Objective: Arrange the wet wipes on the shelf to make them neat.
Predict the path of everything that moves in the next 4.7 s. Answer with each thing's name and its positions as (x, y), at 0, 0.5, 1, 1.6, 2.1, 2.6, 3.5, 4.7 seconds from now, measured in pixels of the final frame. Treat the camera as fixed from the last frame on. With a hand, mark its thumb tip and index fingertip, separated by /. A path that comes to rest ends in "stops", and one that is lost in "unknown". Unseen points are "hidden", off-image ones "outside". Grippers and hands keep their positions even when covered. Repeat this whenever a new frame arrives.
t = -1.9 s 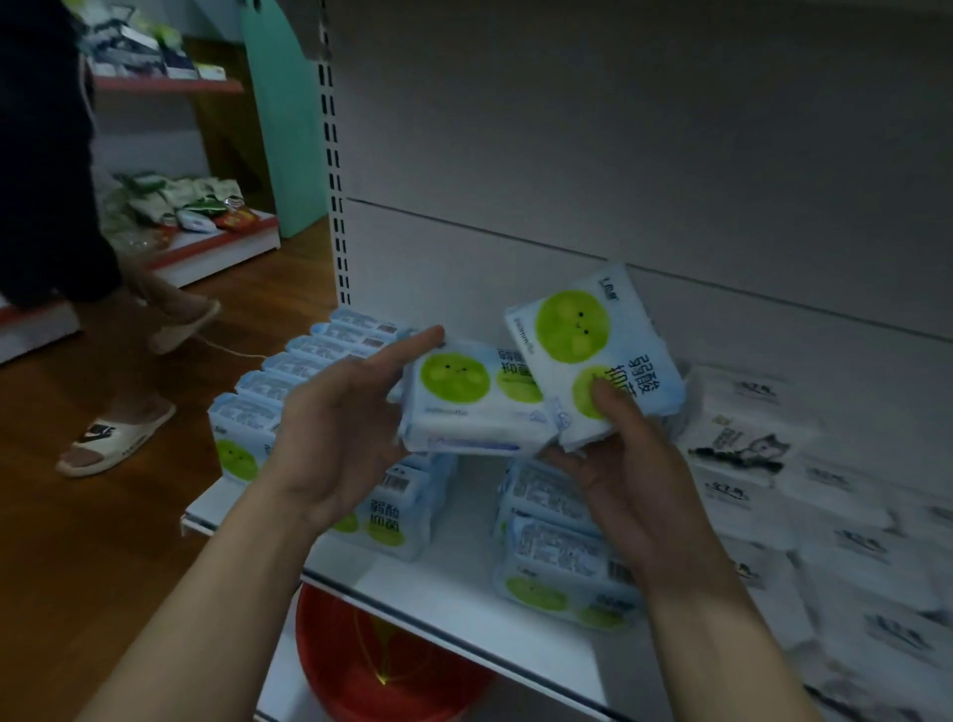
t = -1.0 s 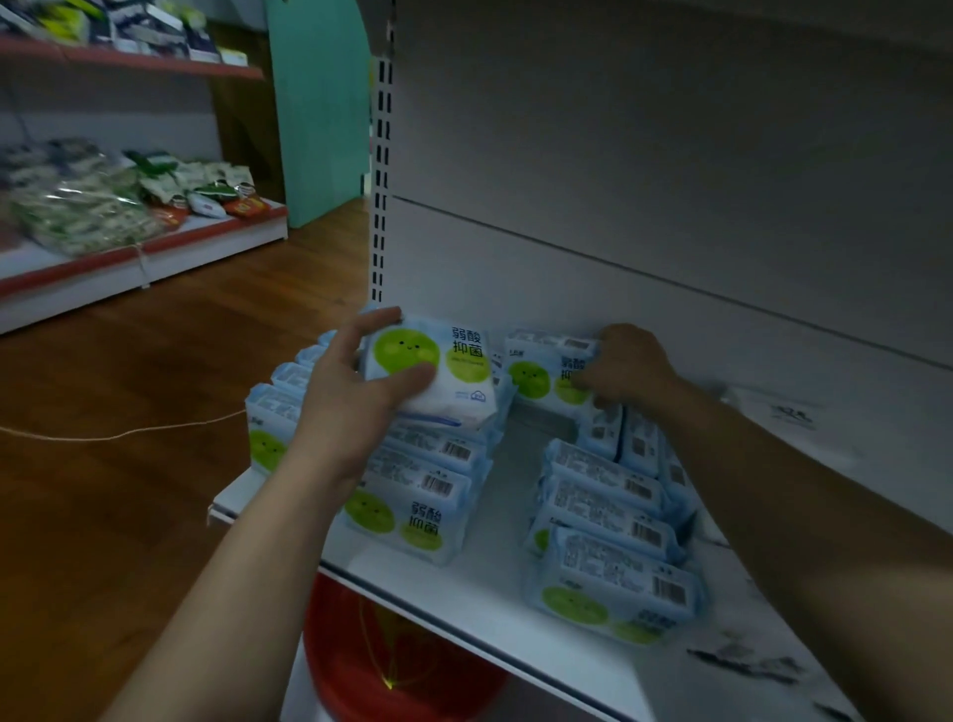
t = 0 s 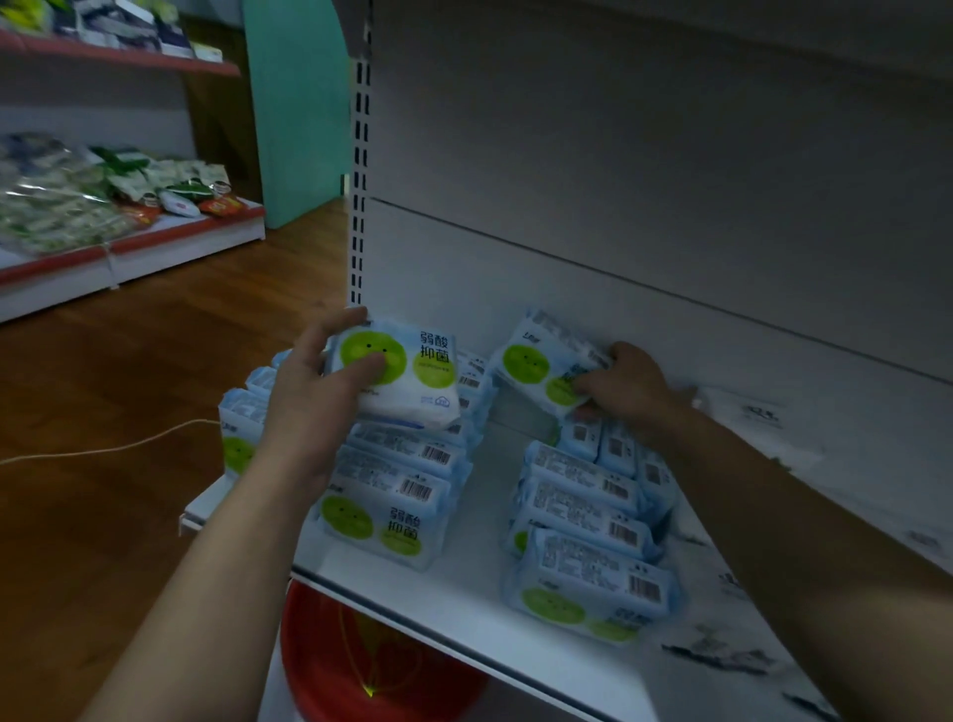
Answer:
blue wipes pack with green circles: (548, 365) (552, 378) (519, 399) (510, 408) (524, 398) stops
blue wipes pack with green circles: (396, 372) (386, 372) (383, 373) (392, 371) (478, 384) (542, 397) (503, 423) (547, 420)
blue wipes pack with green circles: (581, 438) (581, 438) (581, 438) (581, 438) (581, 438) hidden hidden (592, 410)
left hand: (384, 357)/(375, 311) (380, 357)/(370, 306) (391, 359)/(383, 308) (395, 363)/(385, 312) (463, 380)/(428, 298) (444, 424)/(424, 377) (442, 427)/(428, 392) (565, 485)/(561, 452)
right hand: (567, 389)/(585, 373) (574, 396)/(587, 368) (554, 397)/(560, 386) (516, 384)/(513, 369) (466, 366)/(478, 347) (537, 389)/(548, 353) (528, 414)/(515, 403) (553, 436)/(614, 391)

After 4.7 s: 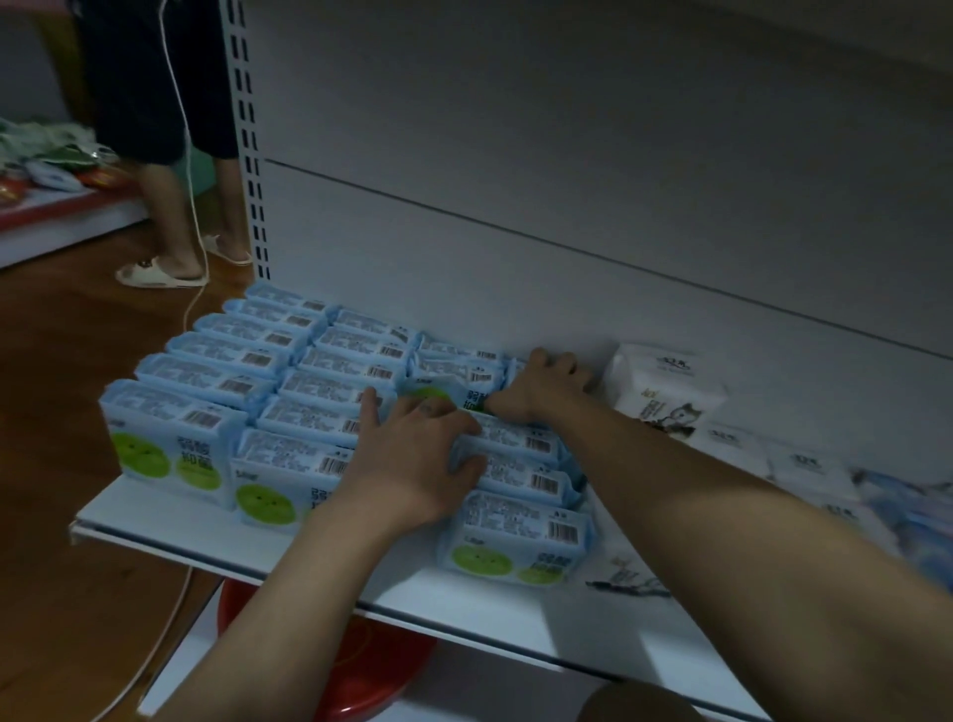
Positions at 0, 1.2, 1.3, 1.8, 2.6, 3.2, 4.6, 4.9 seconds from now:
blue wipes pack with green circles: (515, 372) (535, 315) (516, 307) (465, 358) (496, 393) (467, 356) (404, 402) (396, 381)
blue wipes pack with green circles: hidden (552, 380) (533, 381) (544, 389) (542, 459) (542, 459) (489, 435) (477, 425)
left hand: (487, 446)/(484, 414) (486, 431)/(478, 387) (490, 400)/(457, 346) (466, 414)/(460, 362) (494, 405)/(468, 355) (463, 361)/(427, 333) (400, 394)/(390, 374) (378, 375)/(368, 349)
right hand: (480, 400)/(538, 352) (548, 293)/(609, 248) (561, 275)/(598, 240) (516, 368)/(558, 335) (547, 388)/(538, 358) (527, 336)/(528, 307) (467, 395)/(454, 329) (490, 432)/(489, 382)

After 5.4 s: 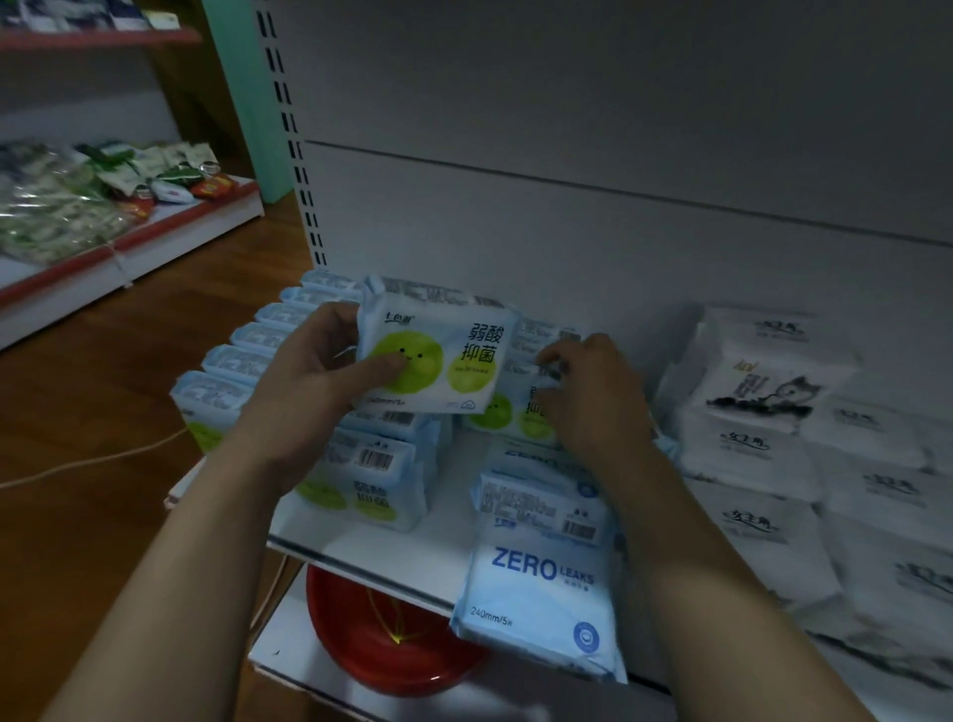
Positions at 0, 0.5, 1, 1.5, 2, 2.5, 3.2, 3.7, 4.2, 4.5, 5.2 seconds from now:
blue wipes pack with green circles: (436, 348) (485, 342) (421, 294) (458, 336) (532, 444) (521, 464) (502, 434) stops
blue wipes pack with green circles: (517, 405) (522, 377) stops
blue wipes pack with green circles: (664, 444) (664, 444) (664, 444) (664, 444) (664, 444) (664, 444) (664, 444) (664, 444) (664, 444) (622, 462) (542, 405)
blue wipes pack with green circles: (539, 598) (539, 598) (539, 598) (539, 598) (539, 598) (553, 601) (518, 509) (483, 514) (476, 503) (484, 509) (484, 509)
blue wipes pack with green circles: (542, 499) (527, 478) (520, 430) (511, 407) stops
left hand: (408, 367)/(395, 332) (452, 355)/(433, 328) (387, 320)/(379, 298) (422, 364)/(400, 304) (511, 483)/(510, 419) (505, 646)/(532, 583) (490, 472)/(492, 438) (463, 553)/(445, 451) (475, 519)/(443, 396) (482, 513)/(459, 391) (528, 398)/(477, 337)
right hand: (544, 381)/(542, 354) (536, 486)/(529, 425) (537, 414)/(537, 383) (605, 362)/(614, 325) (533, 462)/(549, 398) (554, 472)/(550, 431) (526, 499)/(533, 452) (500, 499)/(514, 483) (493, 407)/(538, 371) (608, 410)/(629, 358) (579, 385)/(591, 327)

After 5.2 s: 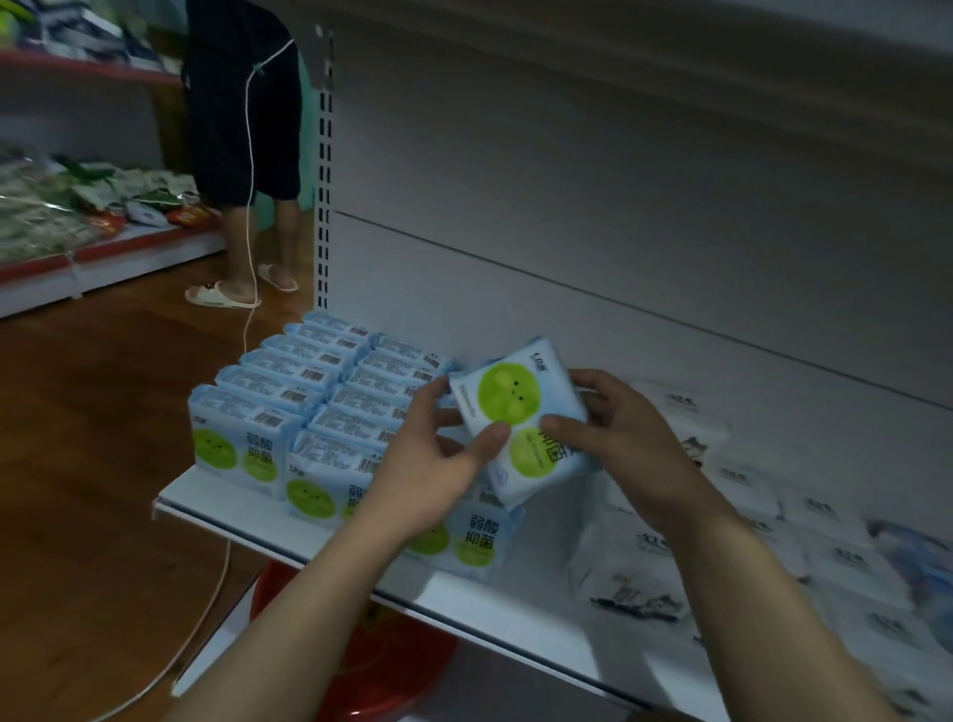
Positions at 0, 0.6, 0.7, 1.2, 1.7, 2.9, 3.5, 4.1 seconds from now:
blue wipes pack with green circles: (523, 420) (458, 309) (433, 308) (420, 325) stops
blue wipes pack with green circles: hidden hidden hidden hidden hidden outside outside (474, 441)
left hand: (503, 426)/(467, 379) (360, 398)/(332, 351) (342, 401)/(313, 353) (341, 407)/(320, 367) (383, 524)/(377, 469) outside outside (406, 475)/(372, 414)
right hand: (539, 419)/(550, 381) (476, 319)/(491, 296) (455, 310)/(467, 291) (453, 329)/(463, 296) (419, 514)/(438, 459) outside outside (478, 438)/(489, 401)

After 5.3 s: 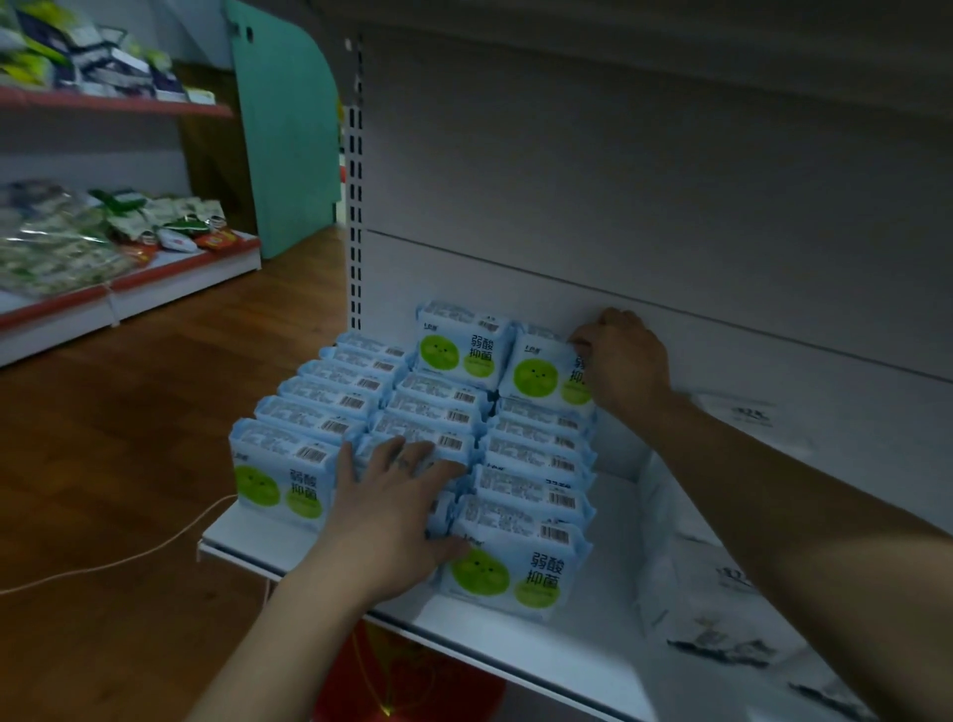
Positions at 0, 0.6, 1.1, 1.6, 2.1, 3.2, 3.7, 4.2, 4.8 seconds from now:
blue wipes pack with green circles: (462, 345) (462, 345) (459, 346) (462, 351) (459, 346) (490, 359) stops
blue wipes pack with green circles: (551, 371) (554, 374) (579, 384) stops
left hand: (474, 532)/(466, 449) (475, 532)/(469, 450) (475, 545)/(471, 440) (471, 538)/(470, 447) (470, 534)/(469, 445) (285, 355)/(264, 327) (315, 333)/(330, 348) (353, 346)/(376, 370) (417, 433)/(422, 355)
right hand: (587, 347)/(576, 340) (583, 349)/(573, 336) (472, 341)/(486, 315) (473, 321)/(488, 325) (469, 309)/(481, 315) (472, 493)/(511, 429) (332, 441)/(391, 370) (337, 438)/(387, 381) (434, 535)/(496, 426)

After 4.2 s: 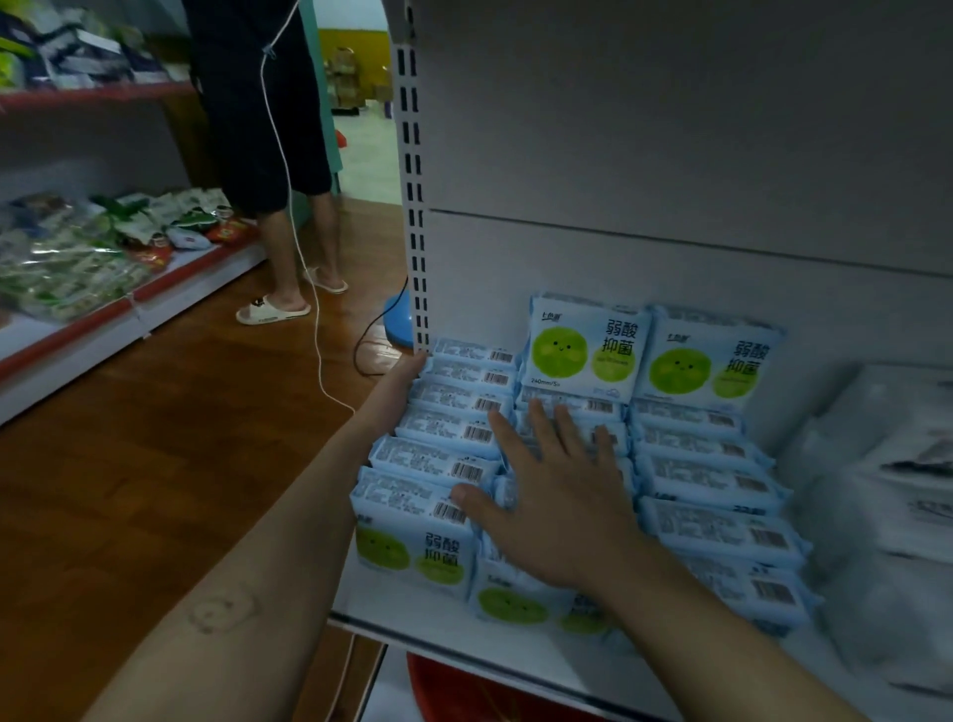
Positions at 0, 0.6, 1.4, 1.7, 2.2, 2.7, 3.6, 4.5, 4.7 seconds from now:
left hand: (431, 352)/(456, 374) (574, 482)/(545, 369) (550, 603)/(507, 454) (528, 590)/(499, 455) (620, 658)/(613, 509) (676, 634)/(654, 497) (487, 567)/(454, 470) (652, 629)/(650, 507) (773, 697)/(747, 543)
right hand: (455, 484)/(491, 397) (624, 617)/(659, 452) (712, 616)/(732, 494) (687, 675)/(736, 522) (713, 648)/(782, 522) (730, 688)/(746, 550) (586, 584)/(621, 539) (842, 713)/(940, 598) outside

